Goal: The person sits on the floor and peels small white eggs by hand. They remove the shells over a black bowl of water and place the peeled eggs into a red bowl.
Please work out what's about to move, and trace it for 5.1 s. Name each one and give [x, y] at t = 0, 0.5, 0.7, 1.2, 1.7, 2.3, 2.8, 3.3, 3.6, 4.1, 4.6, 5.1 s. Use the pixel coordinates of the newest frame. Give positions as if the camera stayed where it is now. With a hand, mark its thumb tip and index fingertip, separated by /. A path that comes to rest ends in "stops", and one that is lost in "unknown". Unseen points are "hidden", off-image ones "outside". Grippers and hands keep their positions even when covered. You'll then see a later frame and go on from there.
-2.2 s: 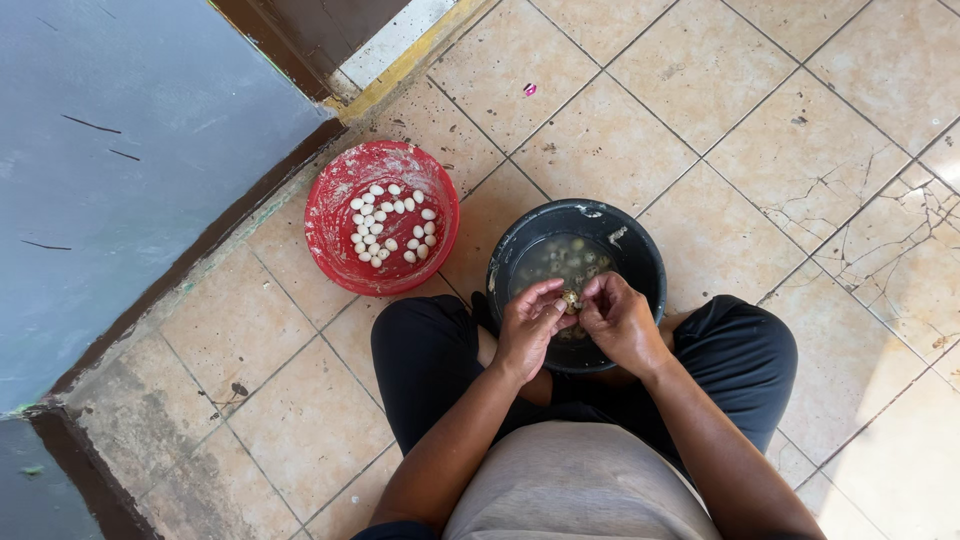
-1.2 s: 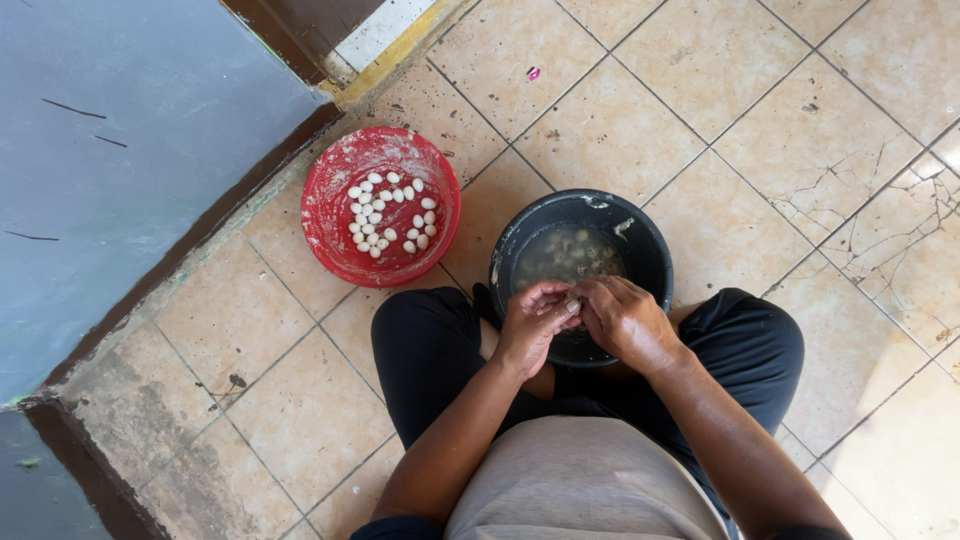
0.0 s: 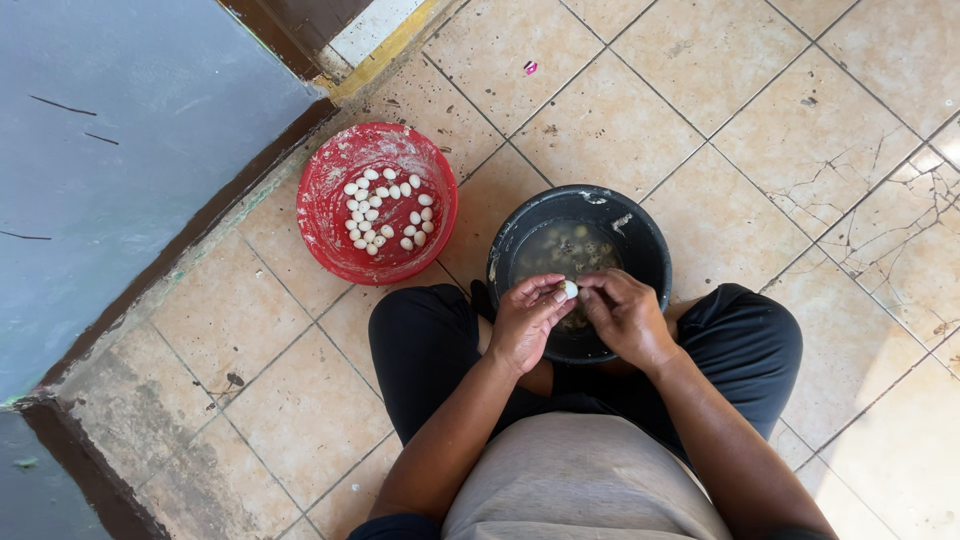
left hand: [562, 293]/[562, 280] [579, 307]/[575, 293] [579, 307]/[575, 293] [560, 294]/[568, 277] [558, 290]/[572, 280] [556, 294]/[567, 275] [583, 310]/[589, 292] [569, 308]/[570, 279] [571, 309]/[572, 281] [574, 309]/[574, 282] [577, 312]/[579, 284] [583, 317]/[591, 289]
right hand: [584, 294]/[583, 282] [589, 294]/[591, 285] [590, 294]/[593, 285] [591, 296]/[595, 291] [592, 303]/[594, 294] [602, 295]/[596, 289] [612, 296]/[610, 290] [579, 304]/[580, 292] [579, 302]/[579, 293] [577, 304]/[587, 292] [585, 298]/[593, 289] [598, 305]/[606, 297]

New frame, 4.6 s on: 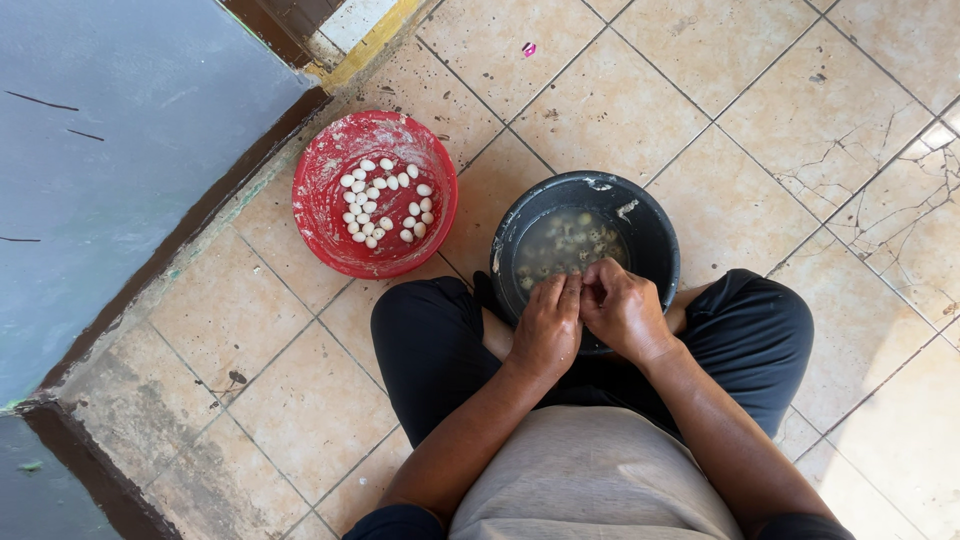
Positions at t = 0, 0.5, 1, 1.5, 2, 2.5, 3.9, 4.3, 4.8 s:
small white quail egg: hidden [576, 298] [553, 294] [416, 241] [375, 216] [385, 209] stops
small white quail egg: hidden hidden hidden hidden hidden [643, 270] [578, 289] [574, 293] [579, 298]
left hand: [574, 303]/[576, 275] [581, 307]/[588, 279] [563, 294]/[569, 283] [405, 220]/[415, 219] [381, 211]/[368, 209] [557, 291]/[554, 288] [568, 296]/[578, 277] [573, 299]/[578, 277] [585, 312]/[582, 289]
right hand: [583, 289]/[591, 280] [596, 295]/[604, 287] [612, 282]/[614, 270] [605, 264]/[603, 244] [581, 275]/[577, 261] [647, 268]/[645, 256] [594, 289]/[595, 283] [622, 265]/[620, 263] [592, 302]/[587, 288]

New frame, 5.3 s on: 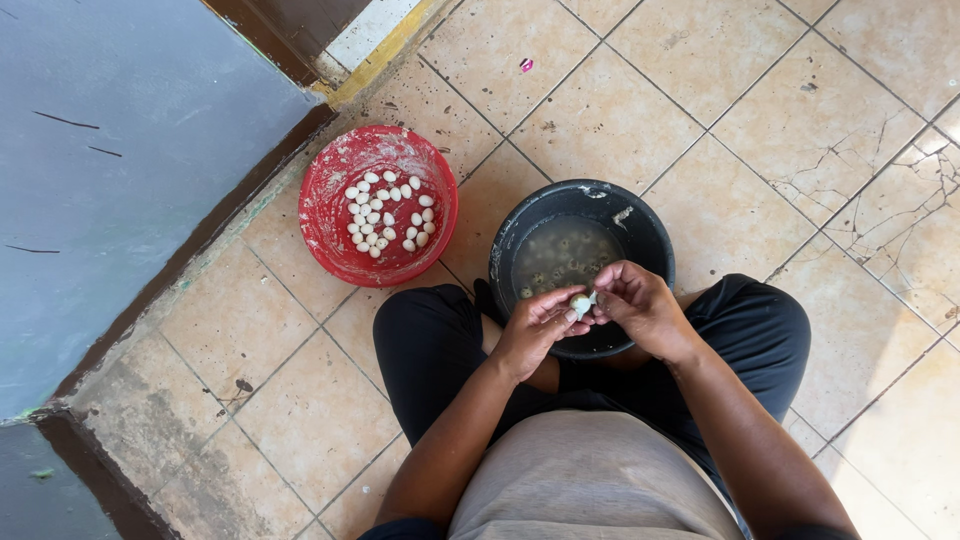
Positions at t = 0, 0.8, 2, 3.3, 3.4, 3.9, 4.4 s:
small white quail egg: [581, 305] [574, 300] [581, 304] [565, 294] [568, 296] [575, 303] [575, 304]
left hand: [577, 313]/[587, 290] [583, 311]/[579, 290] [582, 309]/[589, 287] [564, 307]/[566, 281] [571, 310]/[570, 286] [581, 319]/[577, 299] [580, 318]/[572, 299]
right hand: [598, 294]/[593, 285] [588, 303]/[586, 290] [598, 302]/[599, 297] [583, 298]/[587, 286] [578, 301]/[578, 291] [587, 301]/[595, 290] [588, 308]/[590, 294]

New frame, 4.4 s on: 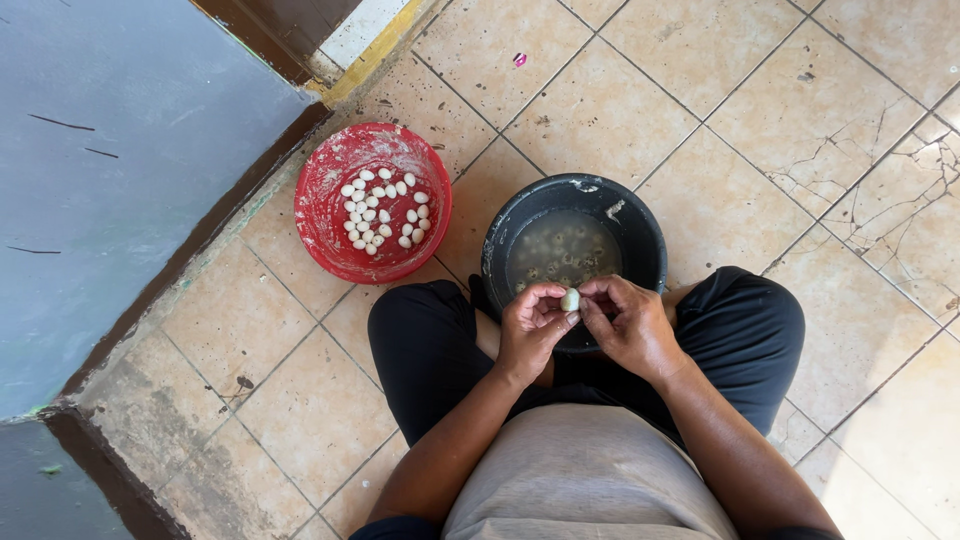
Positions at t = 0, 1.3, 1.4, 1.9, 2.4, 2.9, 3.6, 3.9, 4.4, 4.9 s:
small white quail egg: [570, 300] [577, 303] [577, 304] [580, 307] [567, 301] [572, 305] [574, 311] [578, 314] [568, 303] [421, 246]
left hand: [575, 314]/[567, 295] [571, 309]/[578, 294] [572, 310]/[581, 294] [575, 310]/[588, 296] [559, 294]/[567, 294] [563, 299]/[579, 293] [582, 323]/[585, 294] [585, 322]/[589, 292] [567, 312]/[579, 286] [425, 245]/[419, 229]
right hand: [582, 304]/[585, 289] [588, 300]/[587, 292] [592, 300]/[591, 290] [596, 304]/[592, 302] [574, 310]/[575, 293] [589, 297]/[587, 291] [585, 321]/[582, 307] [588, 314]/[586, 301] [615, 299]/[602, 286] [597, 286]/[586, 280]

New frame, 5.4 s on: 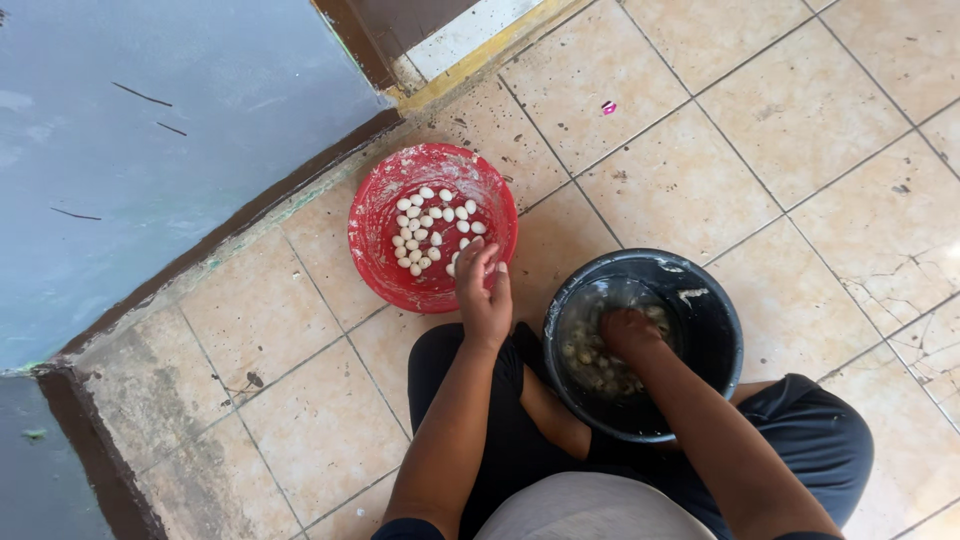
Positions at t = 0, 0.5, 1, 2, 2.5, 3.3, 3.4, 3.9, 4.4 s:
small white quail egg: hidden [634, 336] [641, 334] [628, 347] [630, 356] [639, 366] [638, 369] [626, 347] [636, 363]
left hand: [500, 265]/[493, 245] [625, 353]/[630, 325] [642, 344]/[640, 322] [629, 356]/[635, 328] [630, 365]/[627, 344] [632, 369]/[643, 346] [631, 368]/[645, 349] [619, 353]/[625, 333] [628, 370]/[634, 352]
right hand: [611, 336]/[616, 325] [637, 338]/[625, 318] [655, 343]/[658, 332] [656, 344]/[654, 336] [647, 364]/[648, 351] [660, 357]/[657, 352] [656, 361]/[652, 358] [647, 351]/[641, 329] [653, 333]/[654, 320]

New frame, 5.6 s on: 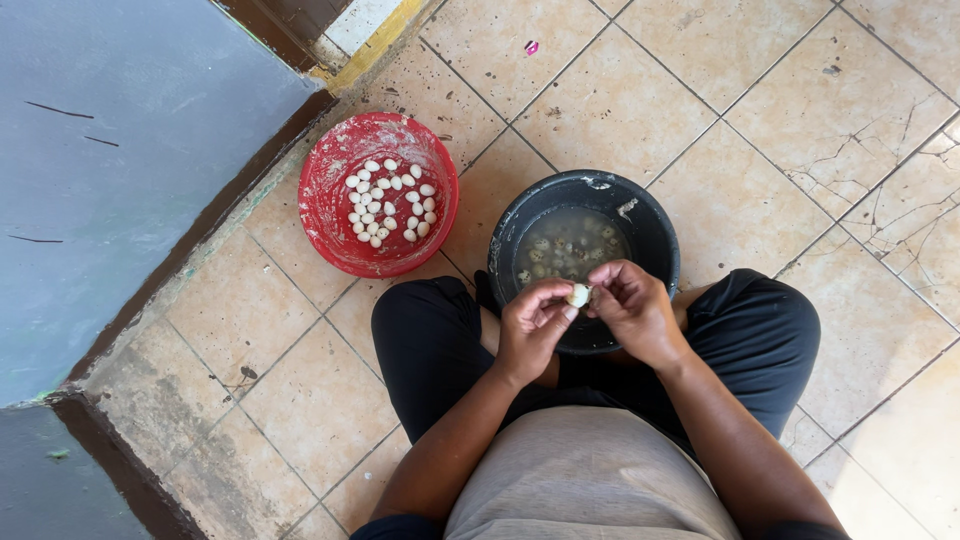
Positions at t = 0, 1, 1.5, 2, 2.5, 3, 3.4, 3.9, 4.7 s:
small white quail egg: [578, 295] [576, 293] [571, 301] [567, 296] [568, 300] [496, 260] [421, 242] stops
left hand: [575, 308]/[574, 290] [564, 297]/[576, 279] [573, 308]/[583, 285] [555, 299]/[569, 276] [568, 305]/[574, 280] [501, 266]/[493, 244] [409, 230]/[401, 221] [413, 223]/[407, 216] [444, 308]/[446, 303]
right hand: [591, 287]/[588, 278] [600, 282]/[594, 282] [616, 276]/[609, 273] [587, 297]/[586, 289] [585, 299]/[594, 292] [621, 272]/[620, 258] [580, 286]/[577, 272] [563, 274]/[554, 260] [587, 313]/[587, 300]

